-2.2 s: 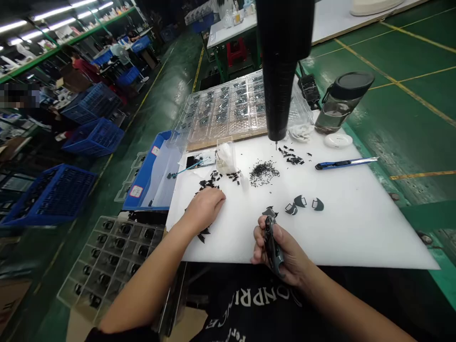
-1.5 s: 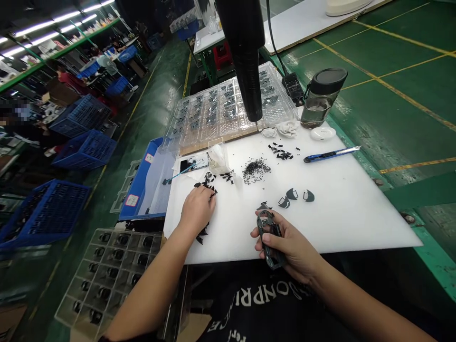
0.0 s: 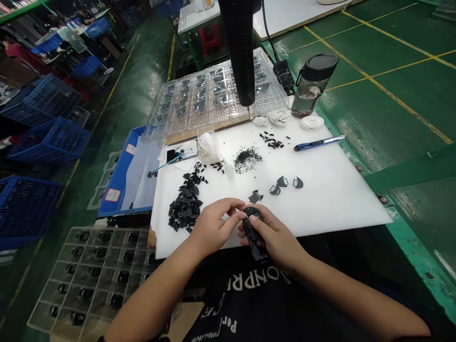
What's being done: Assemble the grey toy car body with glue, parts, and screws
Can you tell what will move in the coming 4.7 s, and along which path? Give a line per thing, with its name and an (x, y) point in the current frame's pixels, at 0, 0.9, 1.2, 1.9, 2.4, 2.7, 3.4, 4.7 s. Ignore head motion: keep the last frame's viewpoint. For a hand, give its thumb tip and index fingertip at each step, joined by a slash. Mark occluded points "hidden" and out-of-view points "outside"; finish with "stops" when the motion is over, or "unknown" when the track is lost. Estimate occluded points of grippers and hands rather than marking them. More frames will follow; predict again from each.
grey toy car body: (254, 234) (252, 236) (249, 235) stops
thin blue brush: (167, 164) (171, 157) (160, 151) (158, 161) (193, 212) (198, 211) (170, 159) (178, 163)
white glue bottle: (229, 171) (229, 171) (229, 171) (229, 171) (229, 171) (229, 171) hidden (192, 201)
left hand: (243, 213)/(245, 205) (152, 161)/(157, 164) (146, 149)/(151, 152) (121, 165)/(132, 175) (167, 209)/(171, 211) (171, 207)/(175, 210) (150, 158)/(153, 164) (198, 204)/(193, 198)
right hand: (251, 213)/(244, 209) (245, 208)/(242, 209) (240, 209)/(238, 210) (237, 210)/(235, 212) (236, 211)/(235, 211) (236, 214)/(234, 212) (239, 209)/(235, 210) (239, 212)/(234, 213)

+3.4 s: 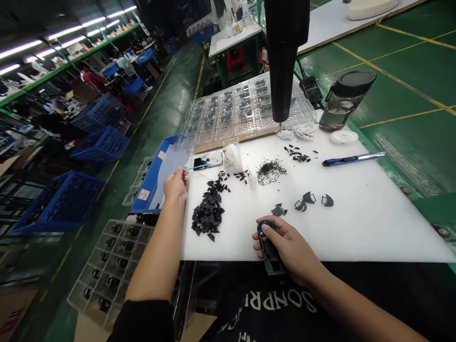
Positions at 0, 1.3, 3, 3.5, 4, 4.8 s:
white glue bottle: hidden (227, 210) (246, 228) (242, 231) (241, 231) (203, 225)
left hand: (181, 165)/(183, 171) (228, 214)/(221, 207) (247, 234)/(240, 220) (245, 236)/(240, 225) (244, 236)/(240, 226) (203, 226)/(199, 218)

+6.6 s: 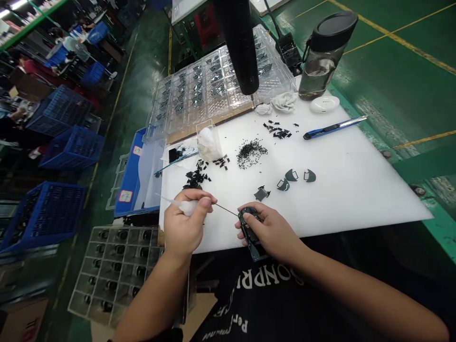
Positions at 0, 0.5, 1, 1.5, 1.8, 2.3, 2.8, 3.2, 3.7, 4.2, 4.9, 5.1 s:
grey toy car body: (252, 235) (251, 234) (250, 234) (252, 235) (253, 235) (253, 237) (254, 236) (258, 238) (267, 249) (260, 240) stops
thin blue brush: (173, 163) (173, 163) (173, 163) (173, 163) (173, 163) (173, 163) (173, 163) (173, 163) (173, 163) (163, 164) (158, 153) (148, 157)
white glue bottle: (187, 207) (192, 209) (194, 212) (198, 212) (155, 176) (163, 137) (218, 161) (229, 163) stops
thin metal pick: (225, 209) (227, 209) (227, 210) (229, 210) (182, 156) hidden hidden hidden hidden hidden hidden hidden
left hand: (208, 197)/(206, 197) (212, 199)/(210, 198) (214, 202)/(212, 201) (213, 202)/(213, 202) (173, 160)/(172, 159) (175, 128)/(176, 131) (221, 161)/(222, 158) (234, 164)/(231, 160) (193, 174)/(184, 163) (156, 167)/(159, 168) (147, 152)/(152, 153) (134, 158)/(141, 160)
right hand: (243, 211)/(239, 212) (242, 212)/(239, 212) (242, 211)/(239, 212) (242, 211)/(239, 212) (243, 210)/(239, 212) (244, 212)/(240, 213) (245, 213)/(240, 212) (249, 211)/(243, 211) (256, 218)/(248, 215) (250, 209)/(246, 206) (250, 210)/(248, 204) (240, 223)/(250, 208)

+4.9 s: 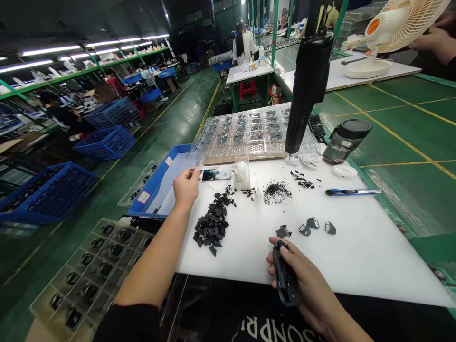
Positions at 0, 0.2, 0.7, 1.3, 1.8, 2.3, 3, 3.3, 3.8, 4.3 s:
grey toy car body: (285, 274) (282, 275) (277, 256) (278, 259) (277, 260) (277, 261) (277, 261) (277, 260) stops
thin blue brush: (206, 172) (199, 173) (193, 205) (235, 241) (238, 244) (227, 245) (211, 172) (201, 177) (227, 234) (235, 233)
left hand: (198, 169)/(199, 170) (189, 171)/(190, 173) (169, 205)/(171, 208) (217, 238)/(220, 235) (222, 245)/(226, 240) (215, 247)/(214, 243) (203, 170)/(203, 170) (187, 176)/(186, 177) (209, 227)/(211, 227) (218, 227)/(219, 227)
right hand: (280, 243)/(272, 239) (270, 253)/(274, 243) (278, 234)/(259, 233) stops

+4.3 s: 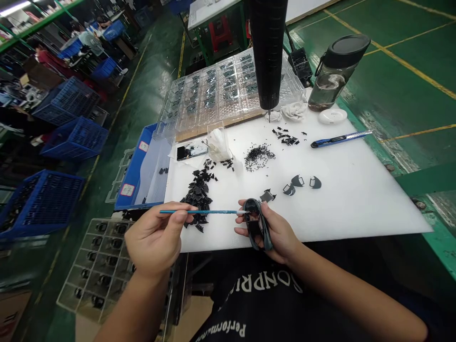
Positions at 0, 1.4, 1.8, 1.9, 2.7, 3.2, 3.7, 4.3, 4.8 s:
grey toy car body: (257, 224) (261, 224) (268, 238) (275, 248) (343, 247) (340, 244) (302, 244) (288, 248) (284, 236)
thin blue brush: (203, 212) (154, 159) (183, 158) (175, 161) stops
small grey car panel: (289, 190) (289, 190) (289, 190) (289, 190) (292, 191) (293, 189) (297, 216) (280, 221) (277, 213)
left hand: (182, 210)/(184, 208) (122, 163)/(125, 166) (159, 164)/(162, 166) (156, 168)/(156, 169) (296, 196)/(290, 190) (292, 187)/(290, 185) (287, 213)/(294, 212) (279, 218)/(282, 213) (220, 194)/(219, 194)
right hand: (260, 200)/(240, 203) (263, 199)/(242, 202) (272, 212)/(248, 212) (280, 219)/(254, 218) (362, 222)/(324, 211) (357, 218)/(317, 208) (306, 212)/(279, 225) (289, 215)/(266, 234) (287, 206)/(262, 209)

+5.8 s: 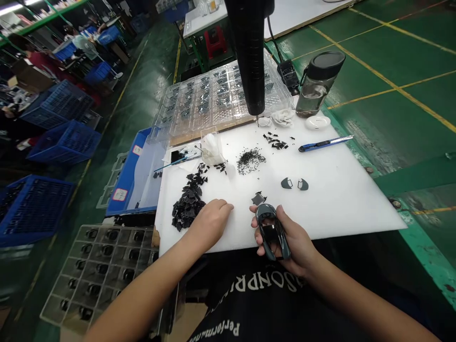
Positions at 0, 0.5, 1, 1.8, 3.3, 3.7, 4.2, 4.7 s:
grey toy car body: (271, 232) (272, 234) (267, 234) (261, 239) (251, 228) (252, 237) (263, 231) (268, 230)
small grey car panel: (266, 210) (266, 211) (260, 213) (254, 216) hidden hidden hidden hidden
black electric screwdriver: (249, 44) (249, 44) (249, 44) (249, 44) (249, 44) (249, 44) (249, 44) (219, 37)
left hand: (226, 211)/(231, 211) (227, 210)/(233, 207) (226, 206)/(230, 206) (246, 227)/(256, 226) (239, 229)/(239, 209) (244, 208)/(244, 216) (228, 112)/(223, 98) (291, 78)/(263, 43)
right hand: (275, 205)/(252, 208) (275, 205)/(252, 209) (269, 207)/(247, 210) (261, 210)/(244, 229) (246, 236)/(243, 219) (253, 216)/(238, 218) (266, 207)/(253, 214) (271, 208)/(257, 211)

